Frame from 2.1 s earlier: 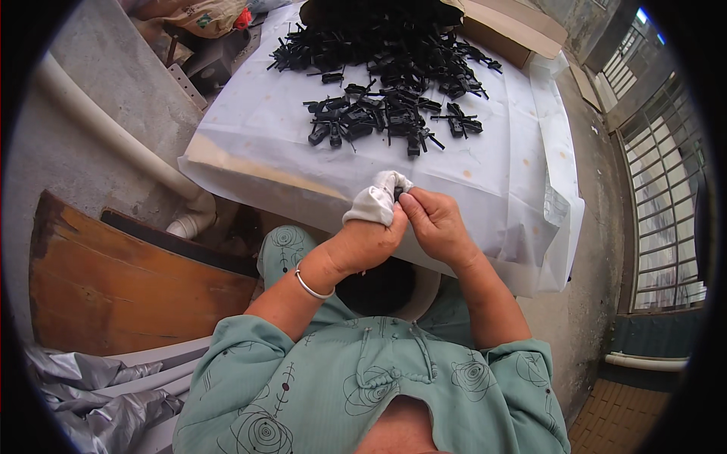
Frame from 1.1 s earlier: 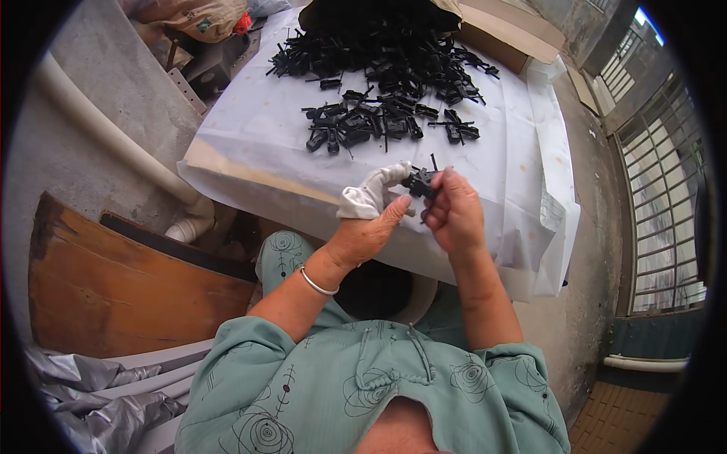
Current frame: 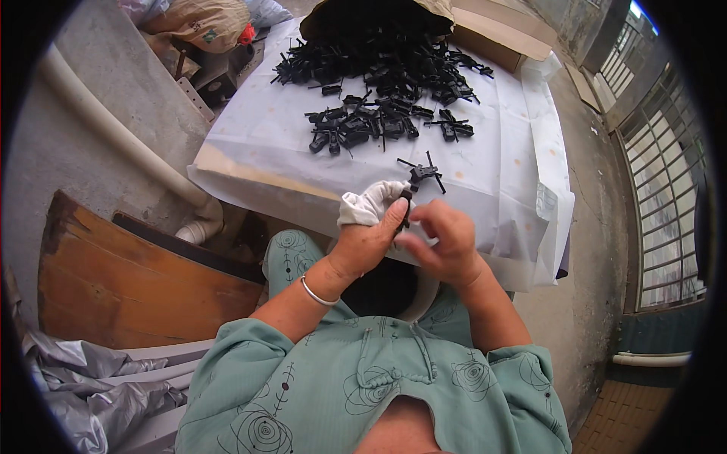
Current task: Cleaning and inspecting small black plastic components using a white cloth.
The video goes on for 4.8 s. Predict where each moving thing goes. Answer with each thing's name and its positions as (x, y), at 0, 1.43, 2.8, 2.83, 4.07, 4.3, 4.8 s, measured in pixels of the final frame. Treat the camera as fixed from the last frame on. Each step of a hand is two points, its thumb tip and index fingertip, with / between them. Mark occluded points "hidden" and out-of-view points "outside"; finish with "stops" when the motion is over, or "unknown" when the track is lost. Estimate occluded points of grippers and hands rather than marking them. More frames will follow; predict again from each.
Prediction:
black plastic clip: (427, 171) (427, 171) (427, 171) (427, 171) (404, 196) (398, 200) (395, 205)
left hand: (406, 203)/(411, 191) (397, 210)/(399, 189) (397, 217)/(407, 199) (398, 217)/(407, 199) (398, 202)/(400, 187) (401, 211)/(403, 192) (394, 216)/(397, 195)
right hand: (404, 222)/(416, 213) (402, 206)/(394, 220) (404, 211)/(409, 223) (402, 210)/(408, 222) (399, 219)/(406, 218) (409, 194)/(416, 203) (395, 203)/(392, 219)

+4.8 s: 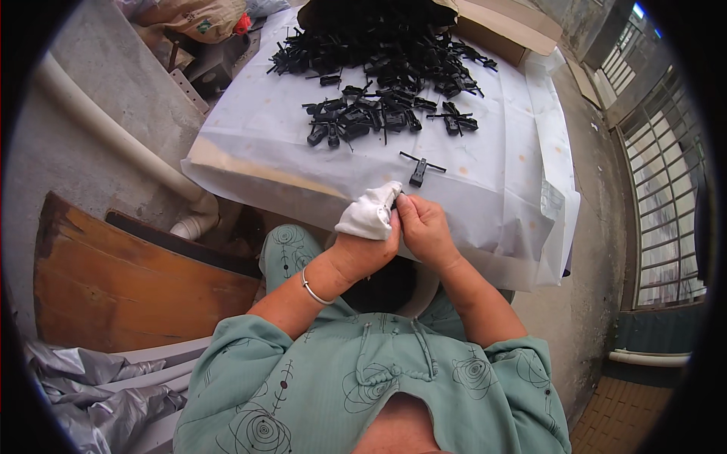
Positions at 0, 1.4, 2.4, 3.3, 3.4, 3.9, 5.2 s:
white cloth: (367, 215) (366, 216) (360, 196) (354, 204) (347, 191) (360, 206) (289, 140)
black plastic clip: (418, 173) (418, 173) (397, 205) (390, 199) (382, 187) (391, 203) hidden
left hand: (396, 212)/(399, 190) (388, 221)/(392, 200) (394, 198)/(397, 185) (387, 206)/(389, 185) (384, 198)/(382, 178) (389, 216)/(401, 199) (316, 136)/(319, 118)
right hand: (396, 199)/(393, 215) (400, 205)/(401, 214) (395, 195)/(405, 196) (396, 204)/(393, 211) (397, 211)/(396, 210) (398, 209)/(404, 211) (387, 134)/(388, 127)

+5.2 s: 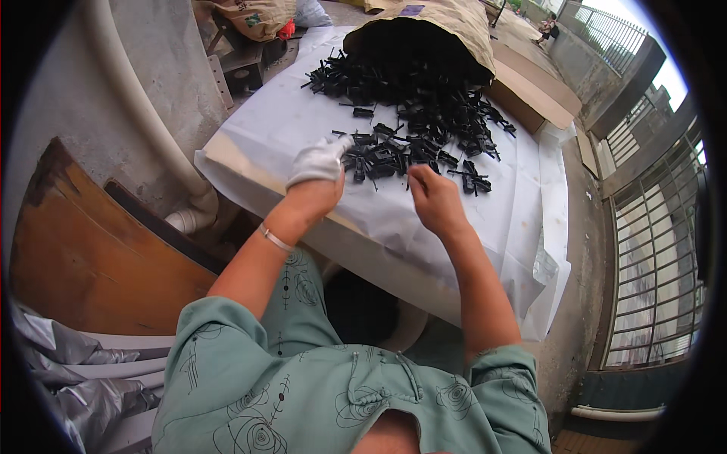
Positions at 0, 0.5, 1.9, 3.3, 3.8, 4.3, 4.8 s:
white cloth: (317, 162) (372, 188) (402, 236) (380, 245) (369, 260) (379, 233) (391, 237)
bunch of black plastic clips: (373, 158) (418, 203) (429, 200) stops
black plastic clip: hidden hidden (437, 237) (404, 245) (389, 253) hidden hidden
black plastic clip: hidden hidden hidden hidden (402, 214) (409, 212) (418, 243)
left hand: (344, 165)/(351, 148) (388, 191)/(403, 176) (436, 250)/(440, 230) (405, 254)/(414, 236) (389, 264)/(396, 246) (410, 238)/(418, 216) (423, 254)/(431, 235)
right hand: (411, 179)/(413, 173) (434, 214)/(440, 208) (438, 243)/(430, 255) (410, 249)/(411, 256) (393, 255)/(395, 264) (423, 245)/(431, 247) (427, 236)/(429, 246)

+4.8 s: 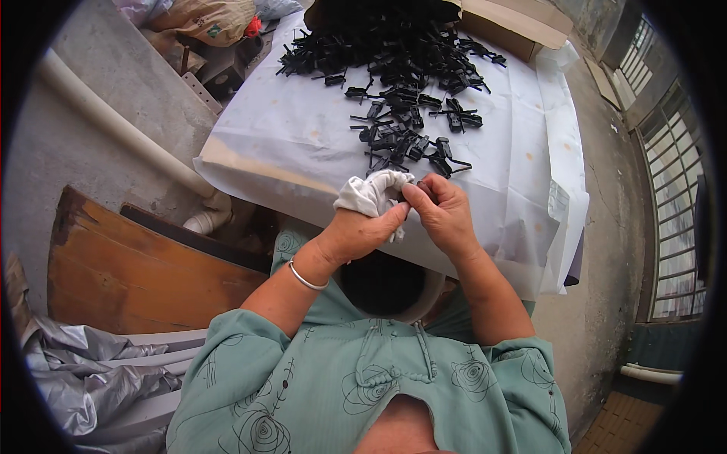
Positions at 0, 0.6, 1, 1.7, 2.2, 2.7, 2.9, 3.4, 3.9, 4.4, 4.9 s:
white cloth: (367, 194) (367, 206) (365, 206) (364, 192) (370, 194) (367, 201) (363, 191) (372, 184) (375, 200) (359, 180) (377, 192)
black plastic clip: hidden hidden hidden hidden hidden hidden (385, 190) (410, 182) (407, 194) (383, 177) (401, 190)
left hand: (404, 207)/(412, 185) (395, 204)/(402, 184) (394, 203)/(400, 180) (391, 200)/(402, 178) (395, 206)/(407, 188) (400, 206)/(414, 186) (395, 191)/(403, 178) (406, 181)/(411, 168) (409, 199)/(411, 176) (392, 186)/(396, 168) (405, 202)/(415, 187)
right hand: (409, 187)/(415, 198) (399, 193)/(392, 210) (401, 196)/(398, 214) (405, 208)/(408, 204) (407, 199)/(412, 215) (455, 163)/(458, 169) (453, 164)/(456, 161) (415, 200)/(426, 198) (412, 191)/(414, 207) (417, 204)/(418, 200) (413, 198)/(417, 209)

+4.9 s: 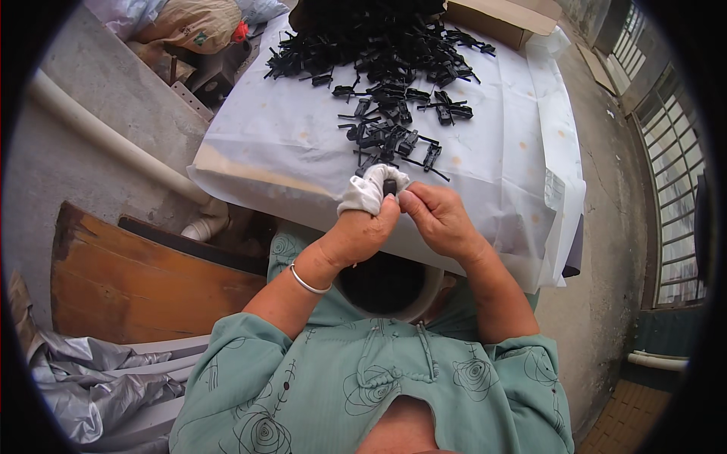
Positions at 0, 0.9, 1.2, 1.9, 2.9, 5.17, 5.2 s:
white cloth: (366, 191) (365, 182) (388, 185) (388, 171) (356, 205) (338, 185) (340, 184)
black plastic clip: (431, 157) (410, 195) (429, 185) (435, 172) (386, 192) hidden hidden
left hand: (394, 198)/(404, 183) (403, 184)/(397, 166) (422, 193)/(422, 172) (424, 180)/(430, 165) (389, 202)/(391, 175) (383, 186)/(373, 166) (384, 188)/(376, 170)
right hand: (403, 194)/(408, 205) (421, 195)/(427, 193) (447, 178)/(451, 174) (413, 195)/(420, 190) (391, 190)/(392, 208) (388, 200)/(401, 206) (389, 197)/(403, 202)

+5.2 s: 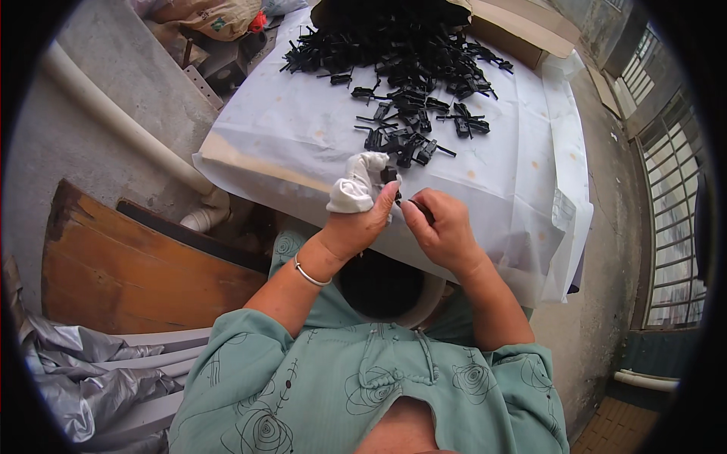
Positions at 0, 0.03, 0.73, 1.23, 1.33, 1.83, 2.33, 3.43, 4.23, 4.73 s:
white cloth: (354, 187) (356, 187) (371, 206) (359, 183) (359, 182) (373, 200) (374, 199) (369, 204) (372, 197) (373, 204)
black plastic clip: (390, 177) (392, 179) (402, 200) (390, 179) (386, 176) (402, 197) (399, 197) hidden hidden hidden
black plastic clip: hidden hidden hidden hidden hidden hidden hidden (422, 219) (411, 203) (408, 195)
left hand: (400, 192)/(390, 171) (401, 194)/(394, 175) (402, 206)/(404, 185) (396, 189)/(397, 167) (395, 188)/(398, 165) (401, 206)/(416, 182) (404, 210)/(416, 188) (403, 224)/(425, 207) (410, 208)/(416, 185) (407, 203)/(411, 180)
right hand: (404, 207)/(415, 213) (406, 204)/(419, 210) (407, 197)/(401, 217) (412, 214)/(411, 206) (417, 210)/(418, 199) (421, 215)/(422, 212) (412, 206)/(417, 214) (436, 202)/(439, 208) (411, 189)/(426, 198) (409, 195)/(406, 207)

